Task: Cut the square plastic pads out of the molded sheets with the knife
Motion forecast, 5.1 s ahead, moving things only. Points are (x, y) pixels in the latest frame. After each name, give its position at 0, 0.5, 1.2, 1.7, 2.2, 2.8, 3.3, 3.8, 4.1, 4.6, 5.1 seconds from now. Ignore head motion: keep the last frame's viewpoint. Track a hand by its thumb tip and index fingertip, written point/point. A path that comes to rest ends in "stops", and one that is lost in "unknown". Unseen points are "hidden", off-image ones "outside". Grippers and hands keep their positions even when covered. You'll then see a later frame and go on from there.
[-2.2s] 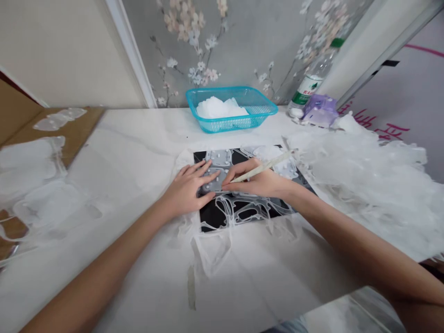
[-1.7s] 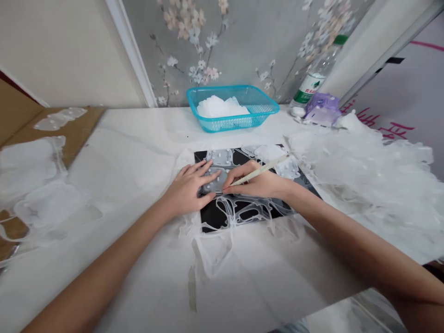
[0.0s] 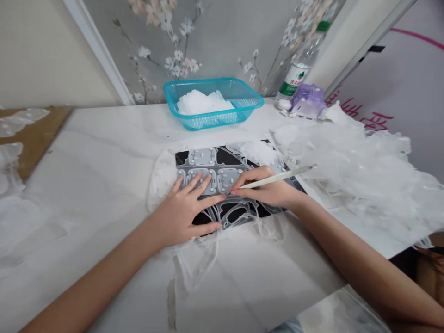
cream-handled craft knife: (272, 179) (275, 183) (277, 173) (285, 175) (284, 171) (277, 177) (279, 177) (277, 176) (276, 177) (278, 178) (279, 177)
right hand: (232, 193)/(233, 194) (238, 197)/(236, 199) (241, 194)/(240, 193) (245, 192)/(244, 194) (241, 190)/(241, 190) (237, 195)/(237, 196) (240, 196)/(238, 196) (237, 195)/(237, 195) (237, 195)/(236, 195) (238, 196)/(237, 197) (241, 195)/(239, 196)

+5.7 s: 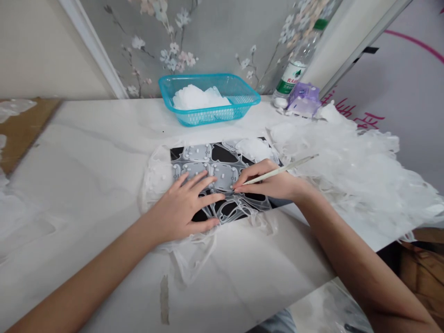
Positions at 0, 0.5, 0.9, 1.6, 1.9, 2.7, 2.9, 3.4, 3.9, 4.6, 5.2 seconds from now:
cream-handled craft knife: (275, 172) (274, 170) (269, 160) (270, 160) (268, 160) (266, 160) (267, 160) (268, 159) (265, 157) (264, 159) (270, 162)

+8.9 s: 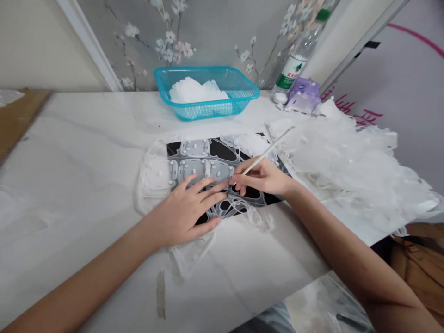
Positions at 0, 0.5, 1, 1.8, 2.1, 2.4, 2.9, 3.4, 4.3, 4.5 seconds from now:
cream-handled craft knife: (264, 154) (264, 155) (263, 155) (295, 157) (238, 195) (250, 199) (162, 143) (156, 141) stops
translucent molded plastic sheet: (207, 194) (207, 194) (207, 194) (207, 194) (201, 194) (202, 202) (204, 207) (201, 214) (206, 202) (209, 203)
square translucent plastic pad: (195, 148) (195, 148) (195, 148) (195, 148) (195, 148) (195, 148) (176, 164) (159, 190) (251, 108) (268, 92)
left hand: (219, 219)/(227, 198) (221, 218)/(229, 195) (219, 218)/(230, 200) (214, 208)/(222, 186) (182, 176)/(180, 164) (177, 172)/(161, 162) (171, 198)/(178, 170) (173, 179)/(177, 182) (185, 186)/(192, 186) (189, 191)/(194, 192)
right hand: (231, 183)/(235, 186) (231, 180)/(235, 184) (231, 181)/(233, 186) (262, 138)/(255, 136) (219, 186)/(211, 175) (221, 180)/(205, 172) (169, 139)/(168, 140) (173, 202)/(158, 181) unknown

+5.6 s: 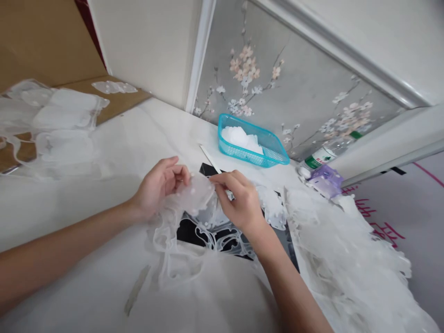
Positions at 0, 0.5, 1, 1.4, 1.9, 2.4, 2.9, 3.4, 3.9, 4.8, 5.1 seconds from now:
cream-handled craft knife: (210, 159) (210, 159) (210, 159) (199, 159) (218, 148) (277, 210) (273, 217) (251, 191) (289, 219) (258, 218) (252, 220)
square translucent plastic pad: (196, 193) (193, 199) (193, 213) (194, 214) (193, 215) (192, 209) (193, 212) stops
left hand: (186, 162)/(187, 183) (206, 193)/(198, 181) (207, 209)/(204, 193) (206, 205)/(204, 196) (203, 204)/(204, 209) (209, 213)/(202, 194) (204, 209)/(206, 208) (202, 211)/(214, 202) stops
right hand: (218, 184)/(206, 183) (212, 200)/(204, 199) (217, 180)/(212, 183) (212, 168)/(209, 163) (216, 160)/(217, 137) (277, 184)/(252, 182) (227, 205)/(218, 208) (235, 195)/(236, 187) (273, 190)/(266, 203) (221, 209)/(220, 210) (218, 211)/(218, 213)

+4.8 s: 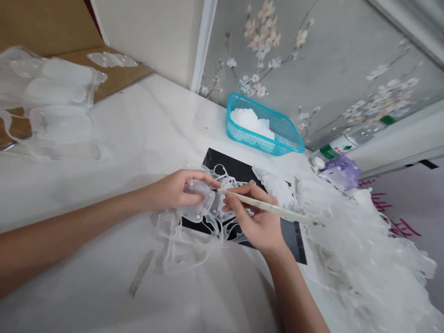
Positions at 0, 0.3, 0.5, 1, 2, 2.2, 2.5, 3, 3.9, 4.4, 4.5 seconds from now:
cream-handled craft knife: (272, 208) (266, 210) (257, 217) (261, 217) (279, 214) (276, 218) (275, 218) (271, 220) (229, 231) (289, 191) (282, 193)
square translucent plastic pad: (198, 200) (198, 200) (197, 200) (197, 201) (198, 205) (198, 205) (197, 205) (197, 206) (199, 200) (277, 194) (274, 186)
left hand: (204, 198)/(220, 188) (204, 200)/(220, 189) (202, 200)/(219, 189) (202, 202)/(220, 189) (203, 208)/(224, 191) (203, 210)/(224, 191) (203, 209)/(224, 191) (203, 209)/(224, 192) (210, 198)/(221, 157) (211, 183)/(213, 171) (196, 167)/(197, 164)
right hand: (227, 197)/(226, 198) (225, 198)/(224, 201) (222, 200)/(220, 202) (225, 202)/(224, 205) (233, 200)/(234, 207) (231, 199)/(230, 205) (230, 199)/(229, 205) (228, 200)/(228, 208) (219, 200)/(219, 202) (277, 178)/(290, 187) (277, 186)/(288, 194)

